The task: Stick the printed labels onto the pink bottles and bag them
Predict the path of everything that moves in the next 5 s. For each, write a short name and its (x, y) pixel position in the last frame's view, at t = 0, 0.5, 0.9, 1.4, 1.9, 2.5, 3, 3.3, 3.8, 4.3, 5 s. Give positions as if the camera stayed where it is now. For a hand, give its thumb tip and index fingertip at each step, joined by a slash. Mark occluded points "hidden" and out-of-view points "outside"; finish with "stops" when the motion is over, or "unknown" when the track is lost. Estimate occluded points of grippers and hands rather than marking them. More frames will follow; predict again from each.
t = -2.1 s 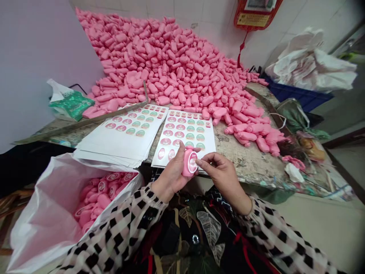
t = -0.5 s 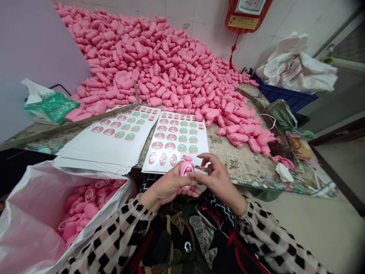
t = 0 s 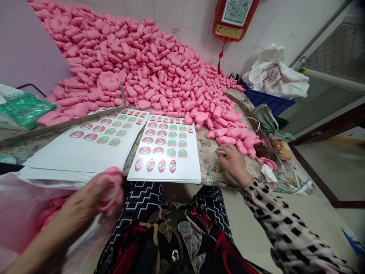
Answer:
pink bottle: (227, 140) (228, 141) (156, 185) (156, 194) (166, 190) stops
small thin metal blade: (219, 151) (206, 155) (195, 158) (181, 163) (180, 162) (179, 162) (179, 162) (179, 162) (179, 162) (178, 167) (178, 168)
right hand: (219, 154)/(216, 150) (229, 146)/(230, 137) (171, 184)/(170, 178) (182, 165)/(179, 162) (181, 162)/(181, 163) (182, 163)/(180, 163) (183, 163)/(180, 163) (183, 163)/(180, 163) (181, 161)/(181, 163) (182, 167)/(180, 169) (180, 168)/(180, 170)

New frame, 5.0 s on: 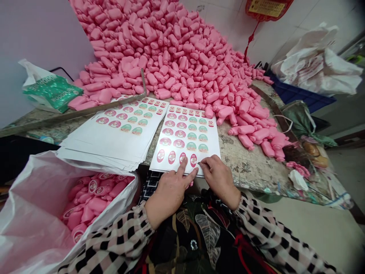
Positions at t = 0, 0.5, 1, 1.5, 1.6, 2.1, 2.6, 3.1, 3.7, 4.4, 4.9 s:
pink bottle: (190, 183) (190, 183) (190, 184) (190, 183) (191, 183) (191, 184) (192, 183) (192, 184) (191, 183) (177, 175) (191, 185)
oval pink label: (193, 160) (193, 160) (193, 160) (193, 160) (193, 160) (193, 160) (193, 160) (193, 161) (194, 164) (198, 162) (199, 182)
small thin metal blade: (200, 163) (198, 154) (199, 159) (198, 157) (197, 158) hidden hidden hidden hidden hidden hidden
left hand: (183, 183)/(197, 169) (185, 183)/(196, 169) (185, 183)/(196, 169) (186, 183)/(197, 168) (186, 183)/(197, 169) (187, 184)/(198, 169) (189, 182)/(201, 167) (187, 181)/(200, 165) (187, 182)/(201, 166) (189, 176)/(186, 165) (188, 160)/(201, 169)
right hand: (202, 164)/(201, 165) (202, 155)/(200, 155) (202, 160)/(200, 161) (199, 158)/(200, 161) (198, 159)/(199, 161) (198, 159)/(200, 162) (196, 158)/(201, 161) (197, 158)/(200, 163) (198, 164)/(200, 166) (202, 162)/(204, 166) (206, 182)/(207, 182)

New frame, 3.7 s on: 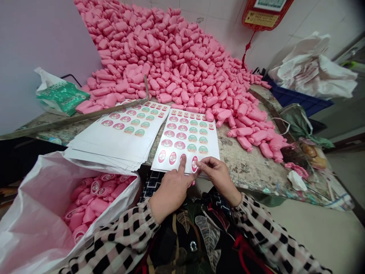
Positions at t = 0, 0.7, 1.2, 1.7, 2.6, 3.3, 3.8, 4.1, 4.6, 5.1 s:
pink bottle: (192, 183) (178, 173) (191, 183) (191, 187) (193, 189) (194, 191) (197, 191) (199, 193) (200, 198) (195, 197)
oval pink label: (194, 164) (198, 162) (200, 180) (195, 188) (194, 190) (196, 195) (204, 198) (206, 202) (211, 209) (213, 204)
left hand: (188, 182)/(201, 166) (190, 174)/(187, 165) (189, 159)/(201, 168) (186, 163)/(202, 172) (188, 165)/(203, 175) (191, 169)/(202, 177) (202, 176)/(206, 182) (204, 177)/(209, 187) (207, 183)/(212, 196) (198, 175)/(206, 189)
right hand: (198, 163)/(200, 166) (202, 162)/(204, 166) (205, 180)/(207, 180) (201, 187)/(203, 188) (199, 189)/(201, 188) (201, 193)/(206, 194) (207, 198)/(210, 198) (210, 202)/(211, 201) (213, 208)/(215, 208) (214, 205)/(215, 207)

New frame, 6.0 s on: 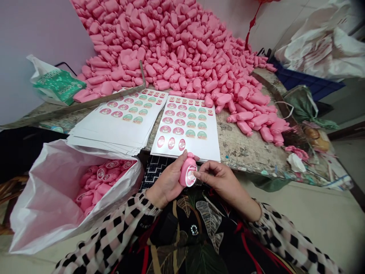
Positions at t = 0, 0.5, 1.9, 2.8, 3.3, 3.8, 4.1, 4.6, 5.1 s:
left hand: (186, 152)/(196, 157) (188, 151)/(197, 159) (190, 155)/(198, 162) (190, 154)/(199, 163) (192, 158)/(194, 162) (186, 153)/(192, 159) stops

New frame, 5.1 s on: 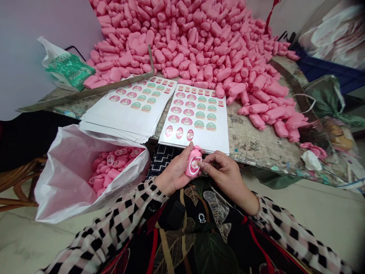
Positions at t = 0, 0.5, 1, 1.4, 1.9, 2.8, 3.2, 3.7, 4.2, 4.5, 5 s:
pink bottle: (193, 163) (194, 164) (195, 163) (199, 158) (202, 159) (208, 160) (211, 164) (220, 171) (220, 189) (187, 178) hidden
oval pink label: (194, 165) (194, 167) (195, 167) (201, 164) (204, 164) (207, 166) (212, 169) (221, 175) (219, 194) (186, 179) hidden
small thin metal blade: hidden hidden hidden hidden hidden hidden hidden hidden (240, 169) (230, 167) (236, 152)
left hand: (196, 144)/(201, 151) (195, 144)/(201, 151) (196, 144)/(205, 152) (208, 175)/(209, 152) (211, 171)/(210, 154) (223, 180)/(212, 154) (227, 180)/(217, 157) (237, 192)/(224, 163) (237, 183)/(228, 176) (212, 179)/(197, 166) unknown
right hand: (201, 164)/(203, 166) (202, 164)/(203, 166) (201, 164)/(203, 166) (204, 163)/(208, 166) (206, 164)/(208, 169) (206, 162)/(212, 154) (218, 159)/(215, 156) (229, 172)/(223, 161) (243, 173)/(234, 167) (230, 171)/(225, 169) (238, 153)/(233, 153)

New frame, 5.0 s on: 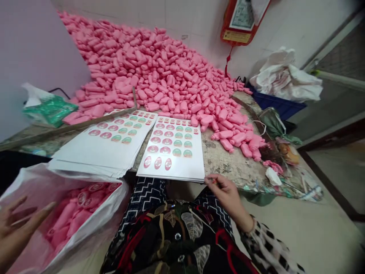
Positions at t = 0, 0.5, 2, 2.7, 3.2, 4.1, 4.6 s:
pink bottle: (226, 145) (225, 145) (156, 180) (167, 186) stops
small thin metal blade: (208, 179) hidden (178, 162) (174, 160) stops
right hand: (209, 180)/(206, 180) (226, 150)/(230, 148) (180, 161)/(178, 162) (175, 160)/(176, 161) (175, 160)/(176, 162) (175, 160)/(176, 163) (173, 162)/(175, 165)

